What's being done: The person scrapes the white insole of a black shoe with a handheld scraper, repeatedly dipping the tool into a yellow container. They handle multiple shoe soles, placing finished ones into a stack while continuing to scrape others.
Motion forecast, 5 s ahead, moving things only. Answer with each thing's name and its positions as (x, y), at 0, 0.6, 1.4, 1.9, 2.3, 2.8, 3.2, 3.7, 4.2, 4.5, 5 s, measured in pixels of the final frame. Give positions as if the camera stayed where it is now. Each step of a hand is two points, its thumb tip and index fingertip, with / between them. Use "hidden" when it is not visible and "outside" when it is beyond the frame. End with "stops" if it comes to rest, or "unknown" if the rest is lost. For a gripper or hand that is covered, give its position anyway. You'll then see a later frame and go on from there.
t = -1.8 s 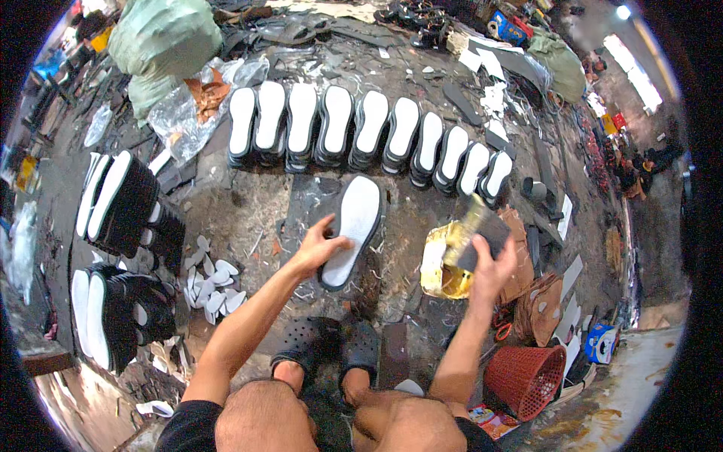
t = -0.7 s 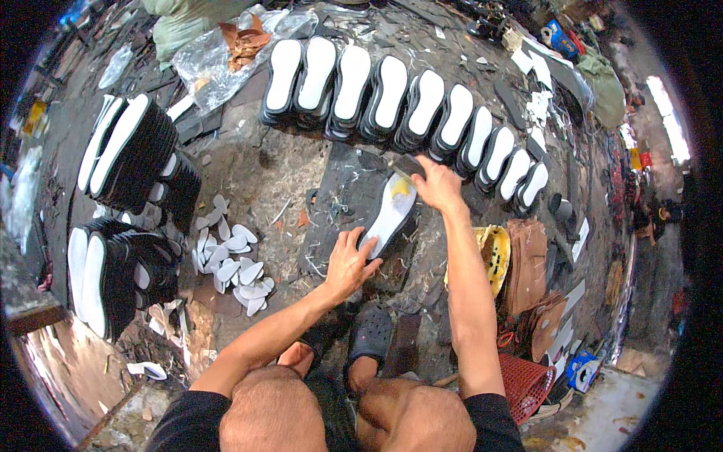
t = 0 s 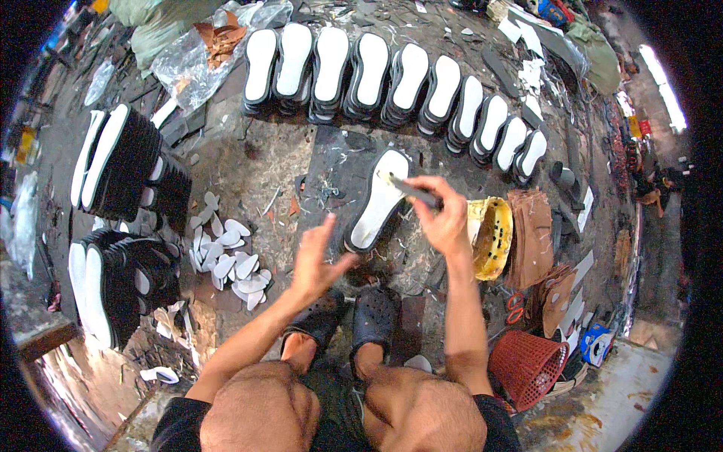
black glue scraper: (411, 191) (414, 182) (383, 178) (444, 256) (517, 273) (530, 280) (483, 191) (344, 195) (334, 224) (391, 200) (401, 176)
black sole with white insole: (378, 201) (386, 198) (381, 190) (380, 191) (414, 134) (448, 92) (443, 88) stops
black sole with white insole: hidden hidden hidden hidden (381, 222) (381, 222) (388, 199) (383, 208) (392, 202) stops
left hand: (348, 256)/(330, 216) (367, 251)/(346, 204) (367, 241)/(341, 192) (341, 236)/(322, 195) (409, 193)/(379, 131) (467, 155)/(465, 119) (364, 244)/(359, 218) (364, 260)/(368, 230) (304, 207)/(296, 187) (334, 234)/(315, 206) (365, 254)/(346, 207)
right hand: (420, 199)/(411, 182) (425, 189)/(411, 180) (397, 186)/(386, 176) (444, 263)/(446, 247) (511, 276)/(521, 265) (526, 286)/(538, 276) (478, 201)/(487, 188) (358, 195)/(349, 189) (351, 230)/(344, 221) (411, 218)/(397, 194) (412, 176)/(401, 171)

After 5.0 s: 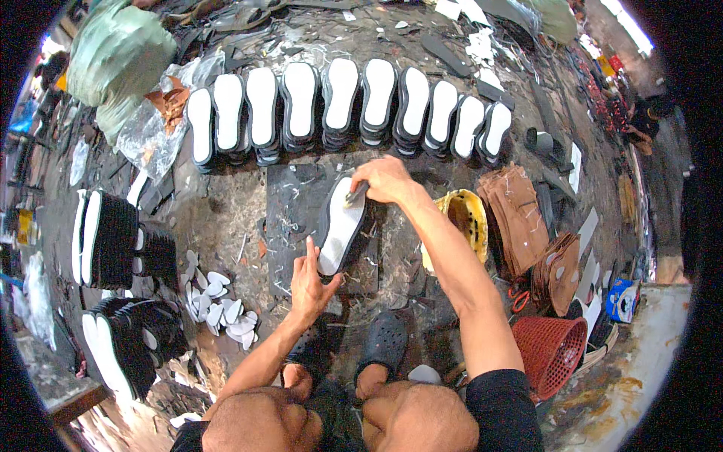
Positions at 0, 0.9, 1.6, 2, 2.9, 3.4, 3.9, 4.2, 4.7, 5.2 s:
black glue scraper: (356, 193) (467, 251) (505, 255) (518, 253) (315, 202) (354, 199) (356, 198) (366, 191) (310, 287) (317, 245)
black sole with white insole: (341, 226) (348, 227) (457, 103) (448, 113) stops
black sole with white insole: hidden hidden (359, 237) (359, 237) (332, 241) (323, 236) (333, 234) (339, 223) stops
left hand: (338, 278)/(306, 238) (337, 271)/(310, 226) (440, 139)/(429, 91) (400, 198)/(417, 165) (337, 285)/(325, 259) (313, 285)/(290, 256) (337, 284)/(309, 246) (340, 273)/(312, 235) (278, 273)/(261, 250) (330, 277)/(279, 251)
right hand: (367, 190)/(355, 189) (462, 257)/(468, 236) (502, 257)/(509, 247) (519, 260)/(531, 254) (329, 208)/(325, 197) (358, 215)/(346, 198) (369, 198)/(355, 194) (367, 201)/(369, 182) (331, 290)/(323, 279) (334, 252)/(330, 242)

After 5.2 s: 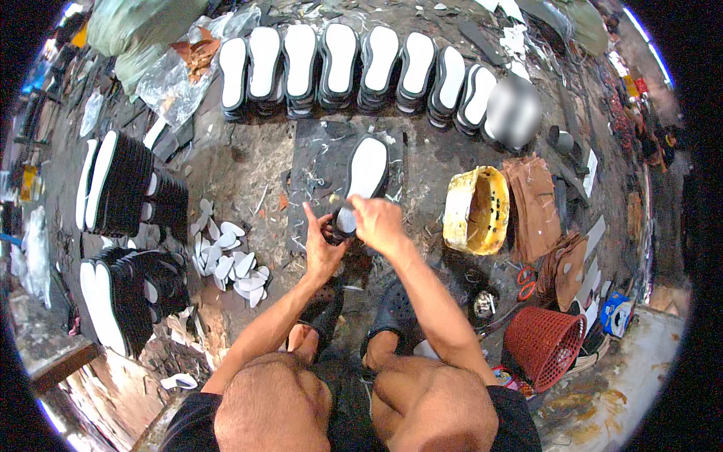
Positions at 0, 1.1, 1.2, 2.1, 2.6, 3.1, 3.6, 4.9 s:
black glue scraper: (342, 202) (543, 239) (541, 242) (517, 263) (419, 152) (371, 143) (304, 244) (343, 245)
black sole with white insole: (363, 183) (522, 92) (516, 95) (504, 105) stops
black sole with white insole: hidden (477, 202) (477, 202) (379, 193) (360, 191) stops
left hand: (349, 238)/(301, 205) (514, 125)/(500, 67) (512, 128)/(499, 75) (330, 264)/(335, 238) (350, 269)/(342, 240) (351, 268)/(346, 239) (250, 227)/(246, 215) (294, 231)/(284, 208)
right hand: (359, 211)/(355, 201) (544, 248)/(547, 247) (543, 250)/(546, 249) (524, 260)/(529, 246) (427, 149)/(435, 138) (378, 152)/(378, 141) (324, 247)/(312, 238) (359, 248)/(349, 241)

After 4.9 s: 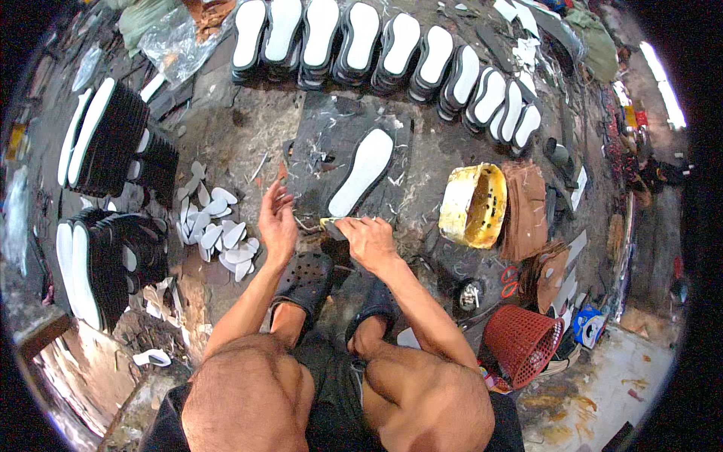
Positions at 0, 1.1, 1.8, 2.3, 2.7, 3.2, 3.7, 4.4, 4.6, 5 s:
black glue scraper: (336, 225) (532, 237) (527, 258) (515, 243) (544, 227) (534, 209) (536, 208) (532, 223) stops
black sole with white insole: (361, 173) (437, 91) (535, 136) (527, 126) stops
stack of black and white soles: (98, 133) (98, 133) (98, 133) (98, 133) (98, 133) (98, 133) (100, 130) (109, 115) (98, 108) (237, 114)
left hand: (284, 207)/(276, 182) (386, 157)/(363, 73) (517, 161)/(513, 135) unknown
right hand: (351, 229)/(341, 221) (531, 240)/(539, 236) (525, 262)/(529, 259) (521, 245)/(524, 243) (552, 233)/(559, 231) (546, 213)/(556, 215) (543, 210)/(555, 212) (537, 226)/(545, 222) stops

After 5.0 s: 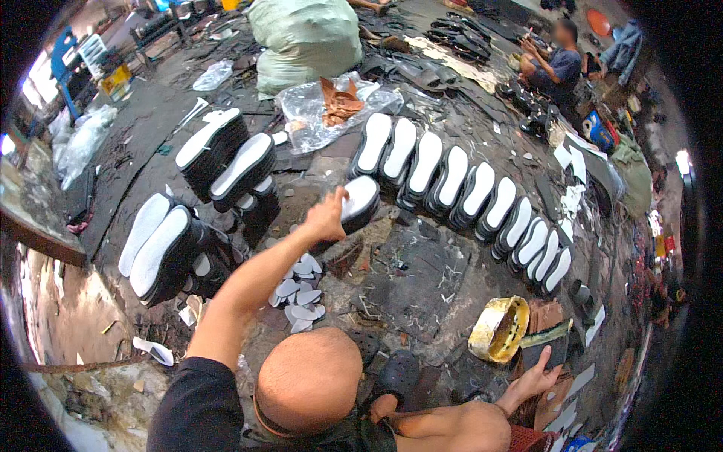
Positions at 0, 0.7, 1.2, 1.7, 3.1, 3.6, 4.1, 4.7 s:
black glue scraper: (546, 344) (537, 350) (529, 336) (522, 329) (536, 354) (528, 354) (536, 353) (405, 150)
stack of black and white soles: (352, 206) (353, 238) (441, 289) (424, 265) (332, 213) stops
stack of black and white soles: (242, 171) (242, 171) (242, 171) (242, 171) (310, 184) (374, 238) (359, 246) (359, 246)
left hand: (339, 233)/(343, 196) (362, 243)/(343, 210) (441, 293)/(430, 257) (421, 260)/(404, 240) (271, 211)/(279, 208) (355, 255)/(342, 267) (220, 168)/(209, 186) (189, 195)/(197, 204)
right hand: (551, 349)/(558, 347) (544, 357)/(552, 354) (527, 341)/(540, 336) (525, 333)/(538, 331) (541, 358)/(555, 361) (534, 358)/(547, 360) (539, 357)/(552, 360) (427, 138)/(419, 129)

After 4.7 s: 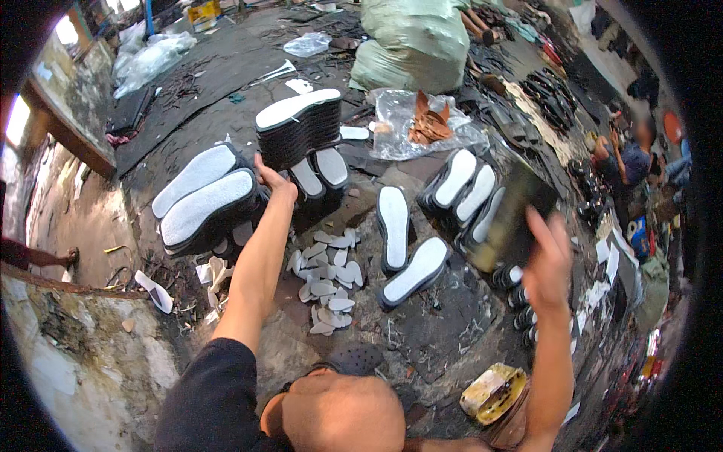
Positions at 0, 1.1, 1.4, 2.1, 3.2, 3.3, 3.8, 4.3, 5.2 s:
black glue scraper: (514, 217) (352, 103) (376, 75) (286, 312) (540, 411) (542, 409) (543, 407) (347, 167) (339, 162)
tall stack of black and white soles: (299, 129) (324, 123) (298, 116) (278, 341) (283, 355) stops
stack of black and white soles: (307, 184) (307, 184) (307, 184) (307, 184) (310, 172) (313, 169) (312, 169) (309, 170) (311, 181)
left hand: (263, 154)/(265, 164) (287, 145)/(295, 139) (250, 156)/(267, 130) (252, 312)/(261, 315) (319, 174)/(311, 183) (320, 174)/(311, 182) (315, 168)/(311, 174) (321, 178)/(311, 184) (316, 179)/(318, 181)
right hand: (538, 217)/(532, 203) (360, 88)/(358, 85) (396, 50)/(376, 50) (302, 305)/(289, 303) (551, 409)/(543, 398) (551, 411)/(543, 401) (553, 406)/(548, 394) (366, 165)/(358, 162) (353, 159)/(341, 159)

